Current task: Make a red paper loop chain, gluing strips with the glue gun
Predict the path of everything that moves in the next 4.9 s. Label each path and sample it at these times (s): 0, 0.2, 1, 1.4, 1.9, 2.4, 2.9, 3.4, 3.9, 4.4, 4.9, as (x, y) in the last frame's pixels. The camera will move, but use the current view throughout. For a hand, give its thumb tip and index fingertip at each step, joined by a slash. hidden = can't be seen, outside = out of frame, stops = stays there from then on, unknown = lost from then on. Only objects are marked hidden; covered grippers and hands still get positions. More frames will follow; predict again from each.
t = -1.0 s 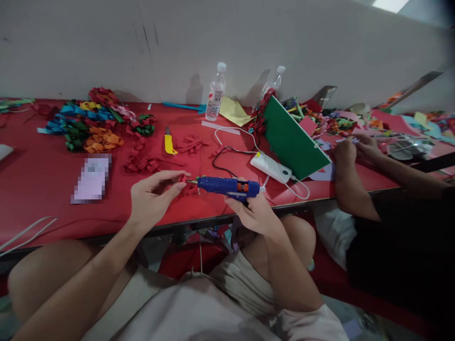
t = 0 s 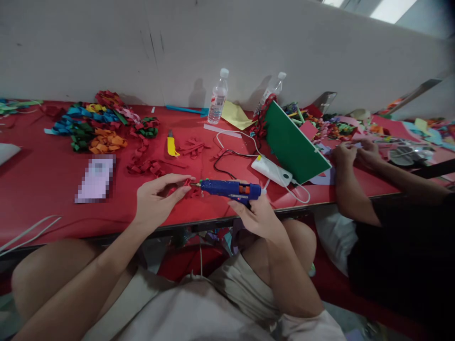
blue hot glue gun: (230, 189) (231, 190) (230, 188) (230, 188) (233, 188) (235, 187) (232, 176) (236, 178) stops
left hand: (190, 186)/(188, 177) (190, 186)/(188, 177) (190, 186)/(189, 177) (190, 186)/(188, 177) (190, 185)/(188, 177) (190, 185)/(188, 176) (178, 171)/(175, 162) (184, 179)/(182, 169) (187, 182)/(188, 173) (186, 185)/(192, 176) (189, 182)/(187, 183)
right hand: (229, 200)/(225, 197) (229, 200)/(226, 198) (229, 199)/(225, 193) (228, 200)/(228, 199) (229, 199)/(228, 197) (234, 196)/(229, 194) (232, 182)/(231, 178) (215, 189)/(219, 172) (195, 182)/(194, 179) stops

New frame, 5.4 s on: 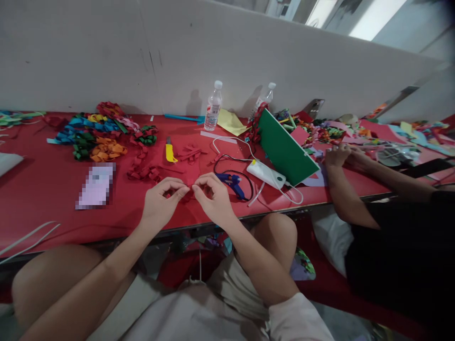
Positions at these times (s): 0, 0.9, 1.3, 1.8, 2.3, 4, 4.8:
red paper loop chain: (151, 173) (149, 176) (146, 175) (149, 175) (144, 176) (145, 175) (140, 177)
left hand: (189, 188)/(185, 187) (193, 197)/(196, 185) (191, 197)/(194, 186) (191, 198)/(195, 188) (191, 199)/(195, 190) (191, 191)/(186, 176) (192, 192)/(191, 184)
right hand: (194, 186)/(194, 188) (194, 188)/(197, 194) (192, 191)/(197, 197) (189, 192)/(199, 198) (187, 193)/(197, 198) (206, 194)/(207, 188) (192, 188)/(199, 191)

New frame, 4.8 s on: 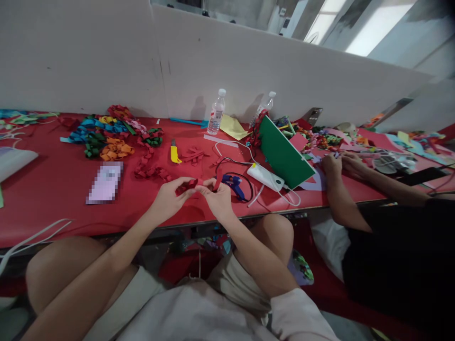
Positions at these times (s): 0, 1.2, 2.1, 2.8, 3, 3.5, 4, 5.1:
red paper loop chain: (154, 172) (157, 164) (155, 176) stops
red paper strip: (209, 184) (214, 185) (190, 187) (195, 201) (201, 198) (193, 190) (199, 201) (201, 187)
left hand: (196, 190)/(195, 183) (180, 172)/(180, 164) (184, 178)/(188, 177) (193, 200)/(196, 203) (200, 208)/(198, 219) (188, 191)/(189, 192) (193, 208)/(196, 212) (197, 189)/(195, 180)
right hand: (196, 186)/(202, 189) (216, 178)/(202, 177) (191, 192)/(191, 198) (210, 182)/(209, 175) (208, 184)/(201, 181) (196, 191)/(195, 204) (197, 197)/(207, 206) (203, 186)/(206, 183)

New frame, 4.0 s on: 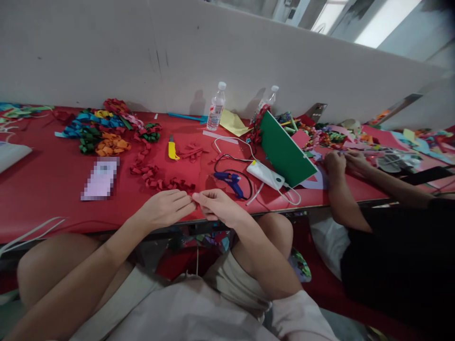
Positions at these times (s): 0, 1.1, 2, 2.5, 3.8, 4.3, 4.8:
blue hot glue gun: (230, 179) (230, 179) (230, 179) (230, 179) (229, 177) (234, 185) (222, 189)
red paper loop chain: (149, 175) (149, 175) (150, 172) (147, 171) (145, 162) (148, 163) (155, 163)
red paper strip: (195, 199) (198, 185) (195, 181) (188, 176) (176, 166) (184, 176) (186, 180)
left hand: (190, 206)/(192, 211) (194, 186)/(192, 178) (193, 185)/(191, 177) (187, 180)/(186, 176) (174, 170)/(171, 161) (183, 180)/(179, 168) (186, 183)/(182, 171)
right hand: (192, 195)/(204, 205) (200, 184)/(203, 180) (198, 181)/(200, 180) (208, 176)/(209, 172) (228, 186)/(236, 181) (230, 196)/(229, 195) (220, 200)/(225, 201)

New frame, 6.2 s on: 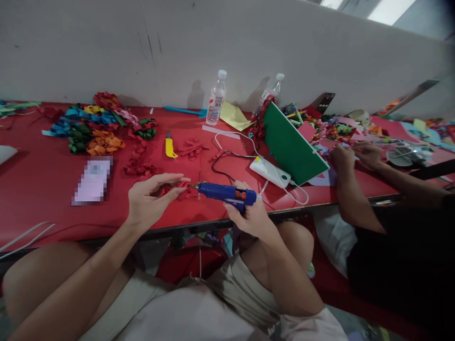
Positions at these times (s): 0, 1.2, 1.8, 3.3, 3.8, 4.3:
blue hot glue gun: (227, 193) (226, 195) (226, 195) (227, 195) (241, 187) (229, 177)
red paper loop chain: (143, 170) (143, 171) (144, 171) (143, 171) (137, 165) (126, 166)
red paper strip: (186, 184) (187, 185) (186, 184) (186, 185) (179, 175) (174, 171)
left hand: (185, 188)/(181, 175) (185, 188)/(183, 177) (185, 188)/(184, 178) (185, 189)/(184, 178) (179, 179)/(173, 169) (172, 176)/(168, 166)
right hand: (224, 204)/(229, 204) (224, 205)/(229, 204) (224, 205)/(232, 207) (225, 205)/(229, 204) (238, 195)/(239, 195) (229, 185)/(232, 181)

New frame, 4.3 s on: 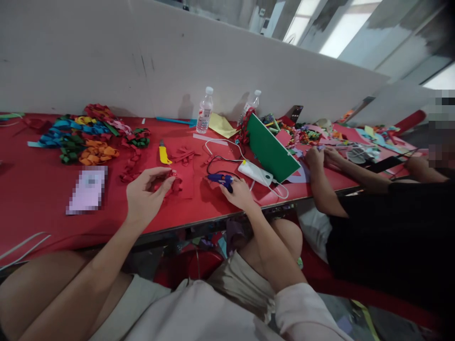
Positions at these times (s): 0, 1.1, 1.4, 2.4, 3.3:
red paper loop chain: (133, 170) (146, 174) stops
red paper strip: (174, 174) (185, 182) (189, 183) (188, 187) (186, 188)
left hand: (173, 178)/(169, 170) (179, 187)/(183, 181) (185, 189)/(184, 185) (186, 189)/(184, 191) (189, 194)/(189, 179)
right hand: (222, 186)/(224, 183) (188, 184)/(188, 182) (192, 183)/(188, 183) (191, 190)/(191, 190) (189, 187)/(191, 190)

